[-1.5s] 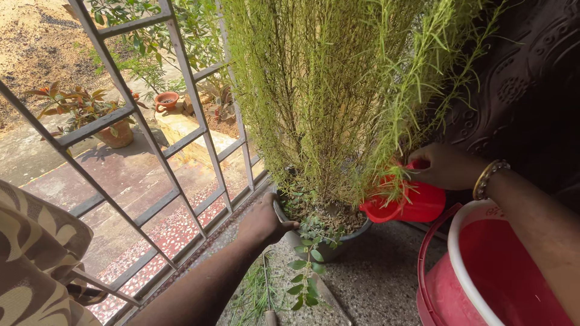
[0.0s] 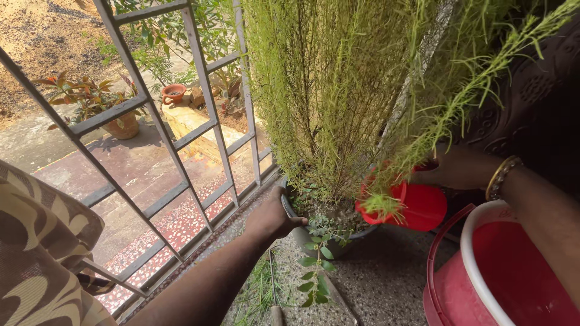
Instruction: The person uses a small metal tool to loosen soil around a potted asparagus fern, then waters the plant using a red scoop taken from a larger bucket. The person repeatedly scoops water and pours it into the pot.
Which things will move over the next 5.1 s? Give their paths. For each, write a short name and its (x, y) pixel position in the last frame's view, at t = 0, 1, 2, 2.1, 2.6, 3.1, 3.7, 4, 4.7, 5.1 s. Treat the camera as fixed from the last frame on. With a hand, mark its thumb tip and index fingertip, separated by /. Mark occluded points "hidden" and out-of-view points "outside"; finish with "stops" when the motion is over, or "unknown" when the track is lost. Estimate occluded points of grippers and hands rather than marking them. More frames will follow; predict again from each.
red plastic mug scoop: (406, 205) (398, 169) (508, 295) (522, 297) (566, 213) (416, 172) (411, 172) (415, 174) (399, 174) (377, 162)
left hand: (307, 224)/(285, 193) (308, 223)/(282, 190) (298, 198)/(279, 196) (298, 198)/(280, 197) (299, 196)/(283, 195) (317, 215)/(280, 181) (309, 214)/(281, 189) stops
right hand: (411, 178)/(429, 176) (398, 186)/(416, 175) (490, 282)/(495, 271) (505, 275)/(515, 279) outside (425, 146)/(422, 139) (426, 143)/(422, 147) (420, 151)/(427, 140) (415, 157)/(415, 151) (407, 160)/(407, 152)

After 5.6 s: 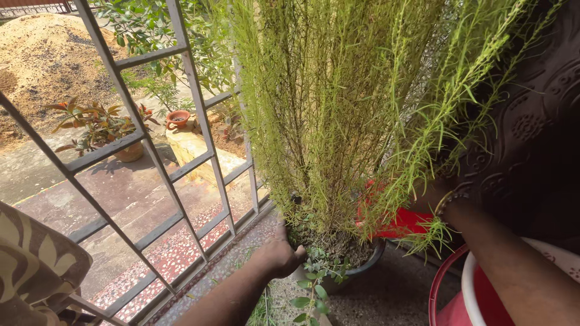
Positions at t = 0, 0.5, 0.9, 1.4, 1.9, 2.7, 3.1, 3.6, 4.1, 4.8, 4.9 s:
red plastic mug scoop: (395, 216) (413, 211) (404, 238) (443, 215) outside outside (354, 270) (238, 231) (221, 251) (255, 229) (255, 231)
left hand: (303, 249)/(275, 221) (300, 249)/(272, 214) (302, 248)/(271, 212) (305, 242)/(276, 219) (287, 224)/(276, 217) (307, 275)/(294, 278) outside (217, 248)/(223, 259) (204, 221)/(204, 244) (264, 190)/(252, 208) (263, 189)/(254, 208)
right hand: (407, 196)/(412, 189) (426, 186)/(433, 196) (412, 209)/(414, 205) (475, 192)/(474, 208) (563, 325)/outside (579, 284)/(566, 301) (422, 264)/(397, 273) (217, 267)/(216, 281) (382, 288)/(394, 265) (339, 266)/(373, 283) (346, 275)/(376, 283)

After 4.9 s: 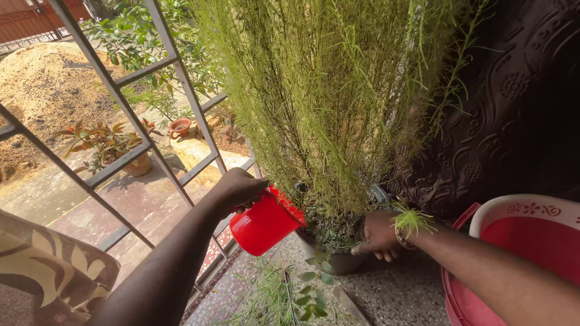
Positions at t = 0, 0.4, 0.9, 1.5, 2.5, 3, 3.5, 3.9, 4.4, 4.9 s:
red plastic mug scoop: (266, 221) (266, 208) (269, 212) (260, 203) (277, 186) (283, 183) (260, 192) (254, 232) (269, 231) (268, 227)
left hand: (268, 181)/(262, 200) (262, 178)/(260, 192) (266, 181)/(262, 191) (255, 163)/(254, 184) (264, 161)/(259, 155) (276, 142)/(280, 145) (249, 166)/(242, 179) (240, 203)/(234, 218) (277, 201)/(256, 209) (271, 199)/(259, 212)
right hand: (357, 253)/(387, 256) (360, 255)/(383, 256) (359, 255)/(382, 253) (360, 256)/(383, 256) (361, 256)/(384, 256) (361, 254)/(384, 253) (358, 256)/(382, 256) (374, 256)/(389, 261) (371, 244)/(394, 256) (372, 244)/(395, 256)

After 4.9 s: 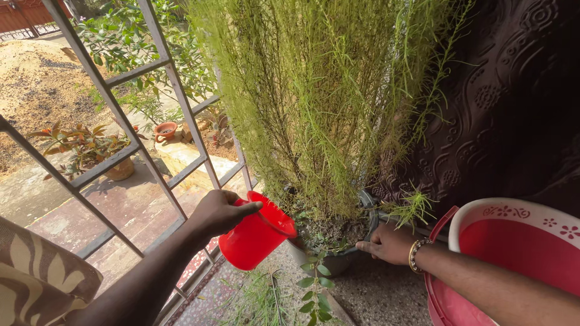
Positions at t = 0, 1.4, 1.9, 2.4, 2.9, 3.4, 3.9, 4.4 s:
red plastic mug scoop: (256, 233) (263, 230) (247, 223) (338, 232) (414, 263) (381, 217) (417, 225) (377, 231)
left hand: (259, 205)/(246, 218) (277, 231)/(287, 246) (286, 232)/(286, 230) (212, 209)/(213, 233) (290, 231)/(281, 244) (289, 236)/(280, 246) (291, 238)/(286, 250) (294, 242)/(290, 254)
right hand: (359, 248)/(382, 258) (280, 251)/(281, 249) (279, 239)/(273, 227) (400, 223)/(385, 217) (448, 245)/(450, 251) (383, 198)/(387, 188) (437, 206)/(438, 203) (385, 214)/(392, 195)

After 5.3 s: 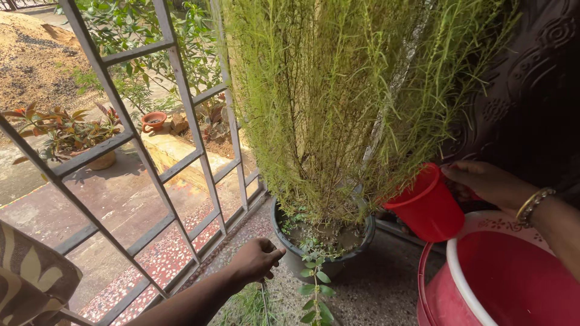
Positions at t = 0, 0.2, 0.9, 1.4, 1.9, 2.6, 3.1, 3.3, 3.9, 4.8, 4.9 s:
red plastic mug scoop: (425, 203) (417, 199) (383, 192) (355, 173) (361, 172) (524, 284) (501, 299) (499, 301) (537, 224) (350, 170) (348, 172)
left hand: (285, 249)/(276, 261) (285, 252)/(275, 263) (282, 257)/(272, 269) (289, 261)/(278, 268) (288, 260)/(277, 266) (278, 233)/(271, 244) (284, 232)/(275, 244) (284, 232)/(274, 244) (286, 232)/(273, 243) (291, 239)/(267, 216) (291, 239)/(267, 216)
right hand: (446, 169)/(443, 185) (426, 174)/(429, 180) (394, 196)/(405, 184) (364, 190)/(369, 181) (378, 190)/(384, 188) (533, 271)/(539, 268) (497, 309)/(506, 299) (494, 307)/(498, 299) (533, 207)/(524, 214) (375, 125)/(373, 135) (379, 122)/(377, 133)

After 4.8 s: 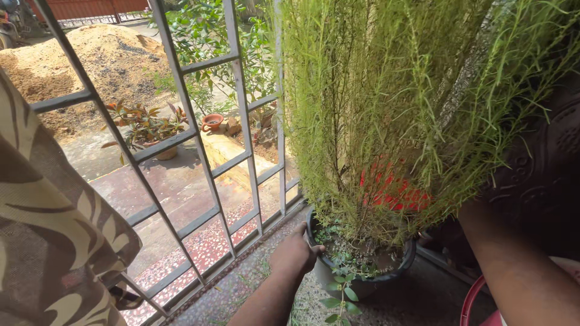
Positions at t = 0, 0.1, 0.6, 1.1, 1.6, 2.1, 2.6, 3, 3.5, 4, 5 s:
red plastic mug scoop: (394, 188) (392, 190) (423, 205) (430, 290) (272, 245) (276, 231) (283, 197) (298, 189) (310, 184) (315, 179) (286, 219)
left hand: (324, 249)/(303, 222) (323, 249)/(302, 223) (320, 255)/(299, 238) (320, 323)/(314, 316) (265, 243)/(280, 283) (264, 220)/(268, 239) (288, 175)/(282, 181) (327, 158)/(321, 157) (330, 141)/(323, 146) (327, 138)/(319, 145) (289, 190)/(284, 198)
right hand: (427, 144)/(424, 154) (433, 142)/(429, 152) (471, 171)/(463, 184) (493, 264)/(484, 282) (277, 255)/(270, 260) (286, 280)/(283, 266) (401, 269)/(404, 272) (411, 272)/(412, 274) (392, 268)/(394, 266) (388, 263)/(390, 260) (402, 270)/(403, 267)

